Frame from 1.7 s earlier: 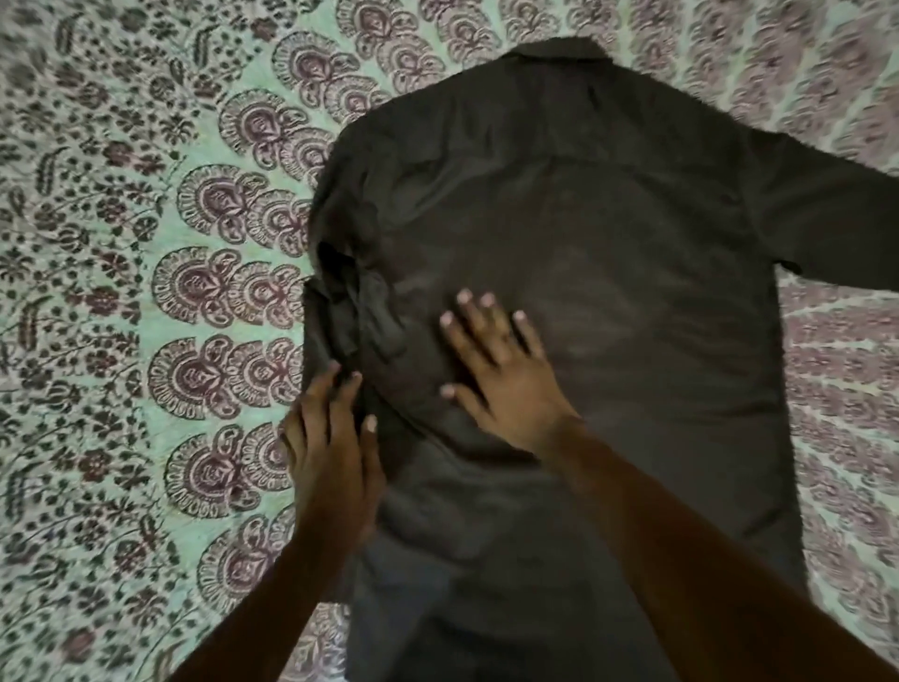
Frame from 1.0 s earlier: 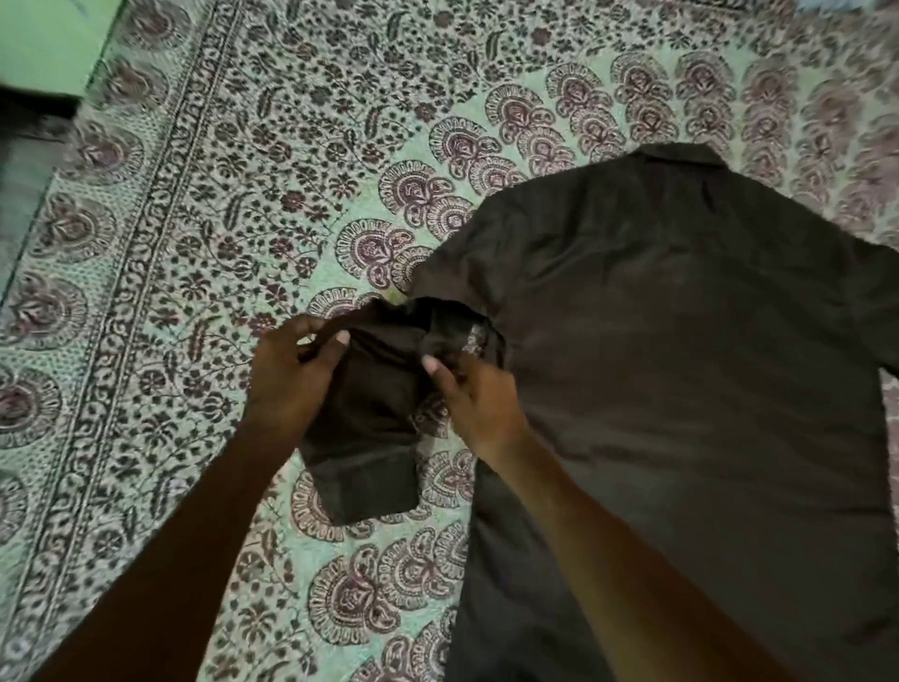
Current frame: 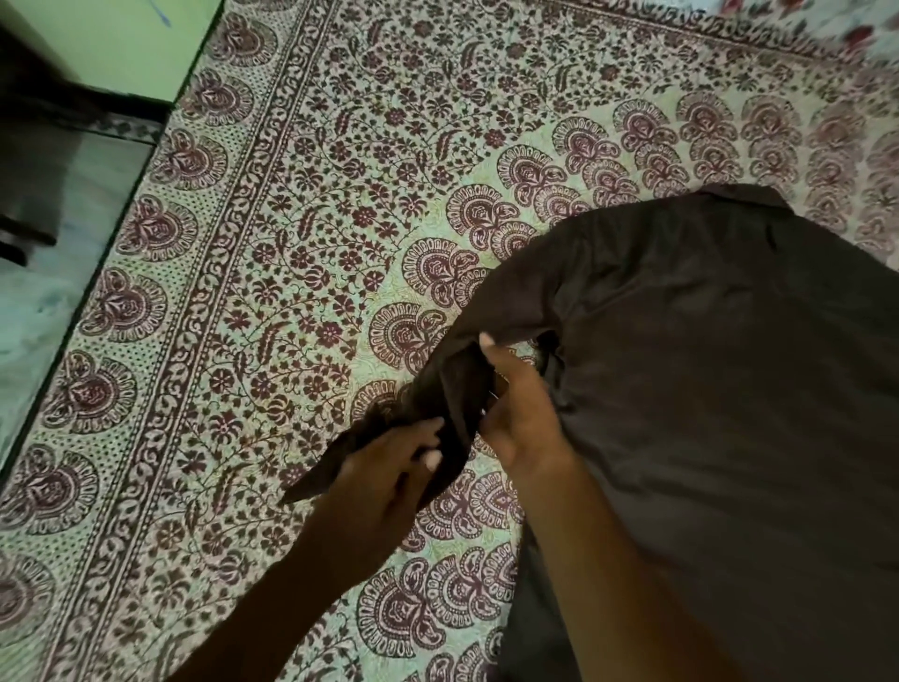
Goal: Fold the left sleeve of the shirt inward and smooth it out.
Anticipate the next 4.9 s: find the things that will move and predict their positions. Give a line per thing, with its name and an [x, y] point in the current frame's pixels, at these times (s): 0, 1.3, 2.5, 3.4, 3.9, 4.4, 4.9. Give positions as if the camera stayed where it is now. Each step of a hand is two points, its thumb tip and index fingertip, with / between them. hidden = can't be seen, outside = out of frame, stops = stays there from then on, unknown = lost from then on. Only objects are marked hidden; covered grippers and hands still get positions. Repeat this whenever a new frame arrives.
dark brown long-sleeved shirt: [737, 457] [670, 468] [578, 380] [708, 406] [743, 436] [744, 424] [733, 422]
left hand: [431, 449]/[447, 423] [261, 333]/[262, 341] [258, 274]/[265, 232] [424, 264]/[425, 225] [511, 220]/[526, 205] [603, 310]/[600, 259] [614, 321]/[623, 273]
right hand: [478, 345]/[464, 353] [408, 350]/[410, 349] [364, 279]/[417, 251] [542, 285]/[570, 261] [583, 349]/[614, 320] [655, 328]/[678, 299] [655, 328]/[675, 299]

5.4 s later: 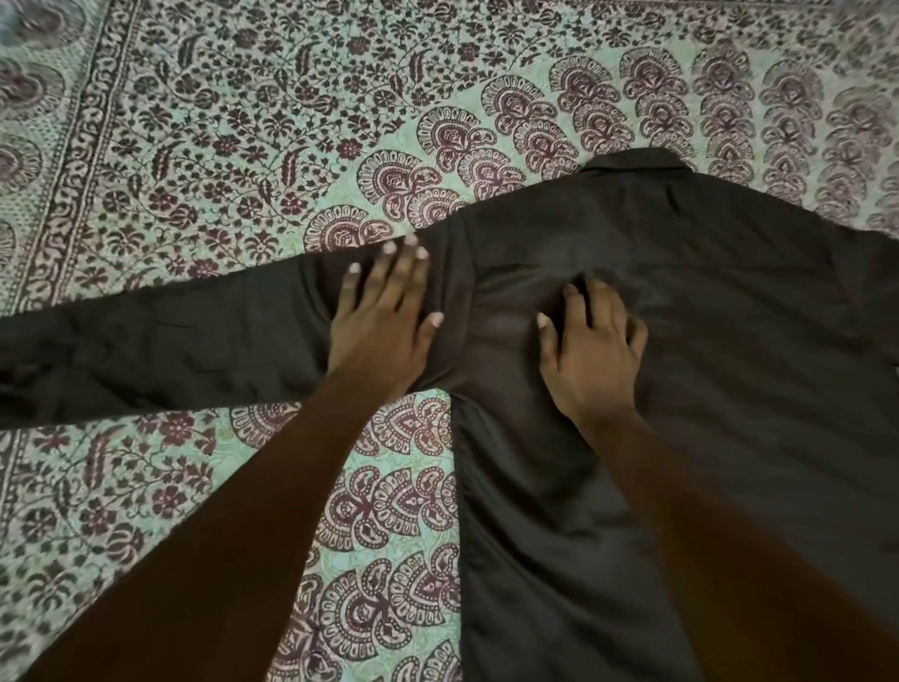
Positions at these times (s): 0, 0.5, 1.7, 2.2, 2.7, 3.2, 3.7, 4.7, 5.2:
dark brown long-sleeved shirt: [674, 429] [622, 418] [342, 390] [272, 371] [262, 381] [305, 391] [291, 402] [451, 434] [558, 450]
left hand: [433, 310]/[412, 253] [204, 344]/[171, 287] outside outside outside outside outside [52, 381]/[10, 325] [146, 384]/[108, 331]
right hand: [549, 316]/[575, 286] [347, 337]/[404, 270] [53, 376]/[150, 296] outside/[22, 339] [9, 373]/[4, 319] [46, 413]/[13, 387] outside [226, 352]/[298, 310] [319, 361]/[345, 311]

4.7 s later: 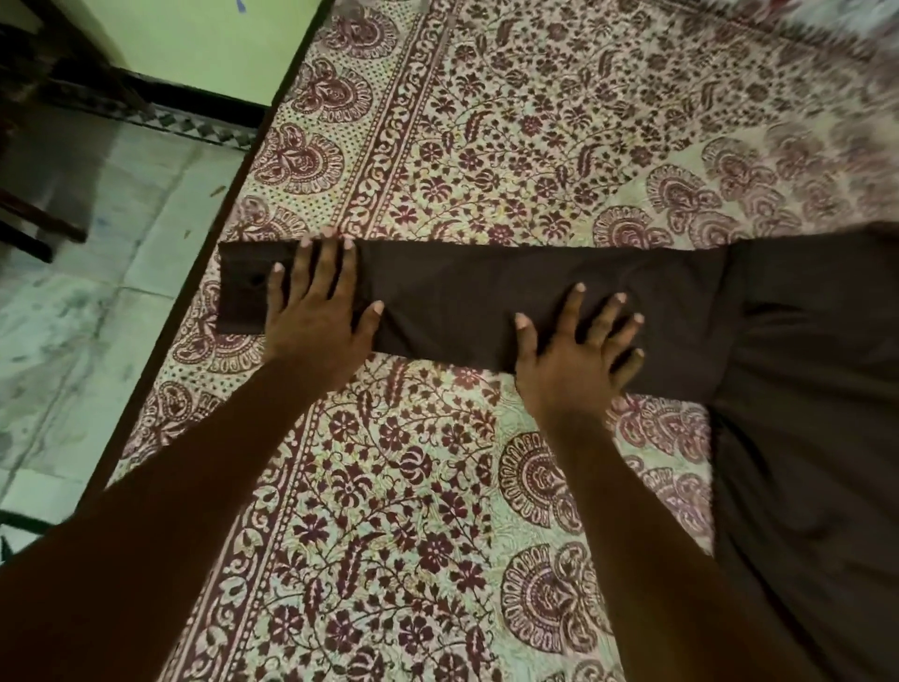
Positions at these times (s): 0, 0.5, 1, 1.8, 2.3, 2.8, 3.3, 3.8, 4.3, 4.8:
dark brown long-sleeved shirt: [829, 450] outside outside outside outside outside outside outside outside outside
left hand: [378, 301]/[347, 242] [447, 325]/[420, 269] [718, 444]/[719, 377] outside/[742, 573] outside/[731, 577] outside/[737, 659] outside outside outside outside
right hand: [526, 316]/[583, 294] [602, 346]/[627, 306] [794, 526]/[839, 491] [798, 558]/[797, 497] [807, 604]/[808, 534] outside/[855, 646] outside outside outside outside

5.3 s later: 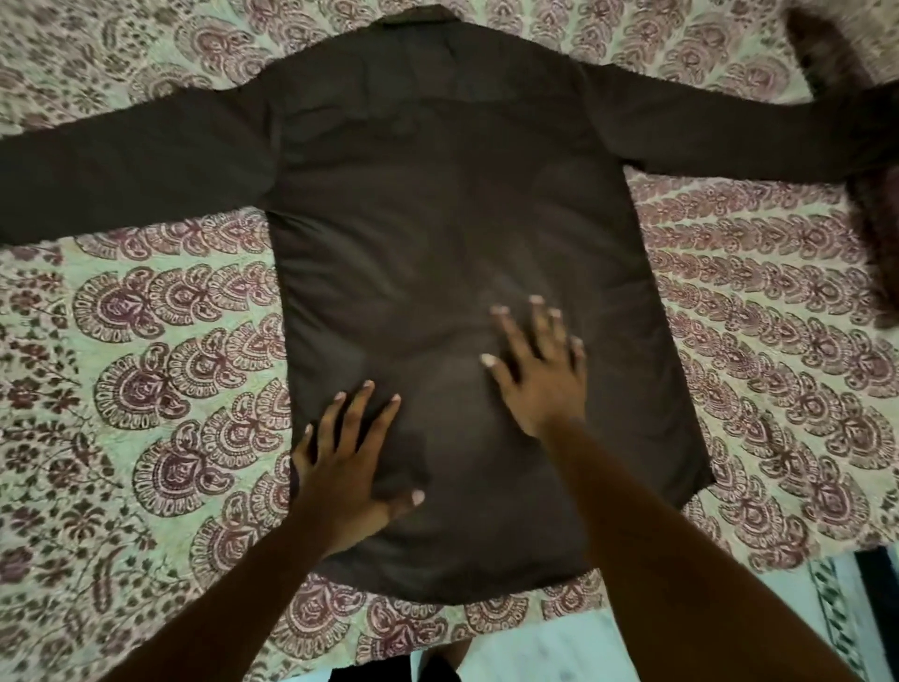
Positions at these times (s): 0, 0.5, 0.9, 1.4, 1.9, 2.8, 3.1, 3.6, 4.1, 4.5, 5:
dark brown long-sleeved shirt: [464, 267] [485, 276] [494, 288] [472, 284] [442, 282] [432, 265] [421, 276] [436, 291] [442, 290] [459, 261] [464, 252]
left hand: [428, 495]/[395, 397] [377, 352]/[327, 263] [379, 355]/[327, 258] [385, 357]/[329, 251] [498, 410]/[461, 295] [556, 506]/[526, 423] [491, 308]/[449, 256] [479, 304]/[433, 254] [481, 307]/[434, 255] [448, 389]/[435, 335] [410, 531]/[403, 465]
right hand: [492, 359]/[507, 313] [350, 276]/[338, 238] [457, 219]/[491, 191] [455, 198]/[484, 168] [584, 282]/[622, 250] [633, 424]/[674, 383] [534, 312]/[545, 270] [486, 215]/[492, 178] [528, 291]/[544, 244] [491, 415]/[511, 357] [580, 462]/[646, 422]

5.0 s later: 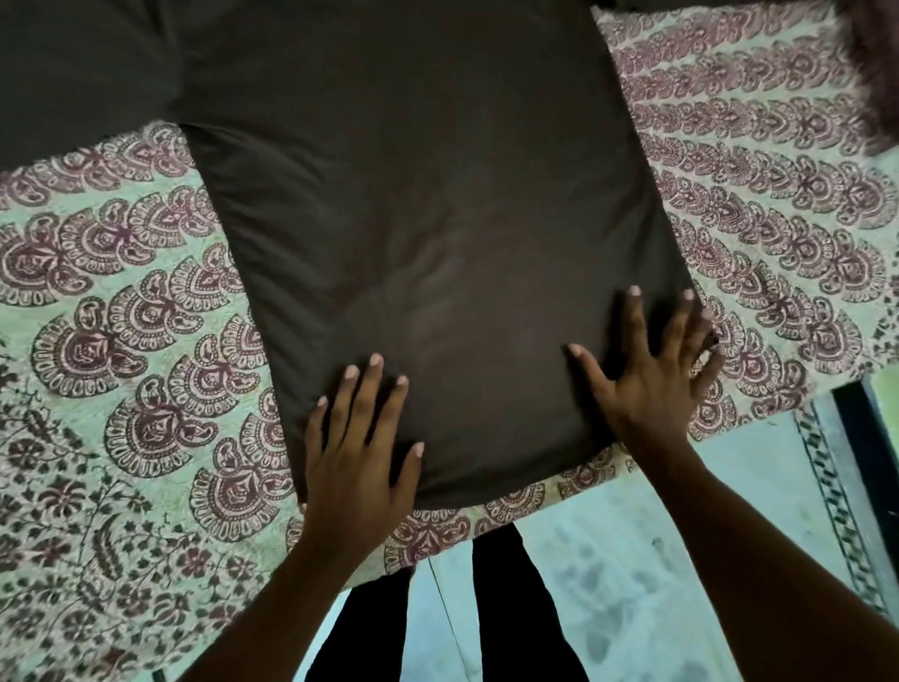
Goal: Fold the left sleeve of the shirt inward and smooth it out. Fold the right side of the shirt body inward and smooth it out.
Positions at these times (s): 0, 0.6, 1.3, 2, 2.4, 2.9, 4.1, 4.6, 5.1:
dark brown long-sleeved shirt: [421, 155] [423, 151] [443, 143] [443, 143] [114, 74] [67, 41] [447, 118] [460, 98] [452, 97]
left hand: [415, 442]/[395, 379] [418, 485]/[389, 412] [341, 435]/[328, 402] outside outside outside outside [498, 29]/outside [429, 59]/[396, 4]
right hand: [578, 343]/[641, 289] [551, 444]/[580, 367] [455, 400]/[471, 352] outside outside outside outside outside outside

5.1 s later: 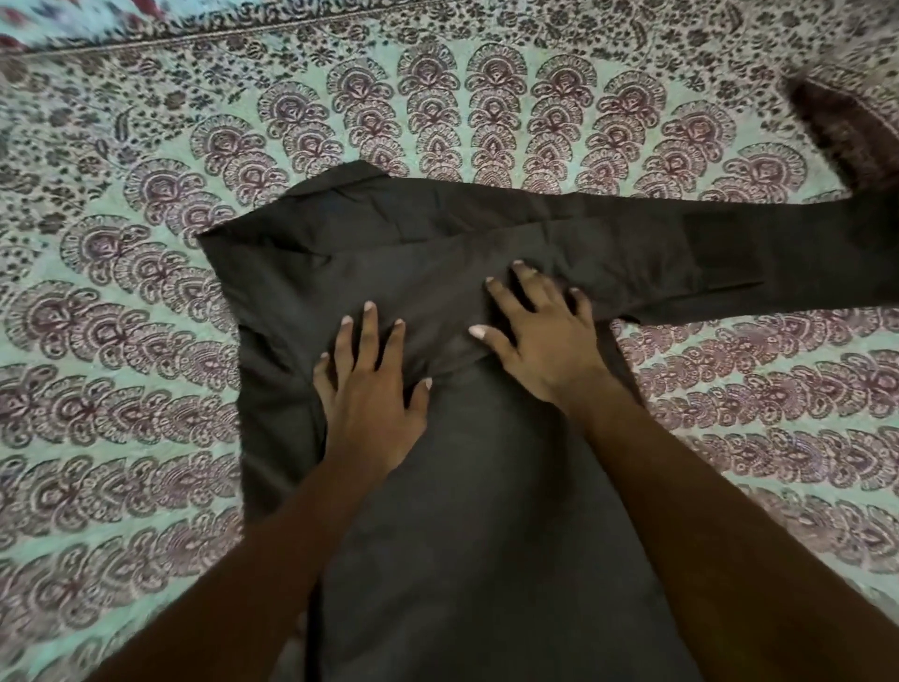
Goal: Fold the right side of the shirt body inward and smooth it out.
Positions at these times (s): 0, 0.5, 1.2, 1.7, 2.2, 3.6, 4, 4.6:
dark brown long-sleeved shirt: [449, 422] [447, 466] [447, 555] [450, 571] [470, 547] [435, 538] [430, 532] [428, 541]
left hand: [427, 381]/[398, 326] [313, 612]/[298, 580] outside outside outside outside outside outside
right hand: [479, 321]/[493, 278] [359, 418]/[385, 380] outside/[343, 580] outside outside outside outside [339, 659]/[299, 586]

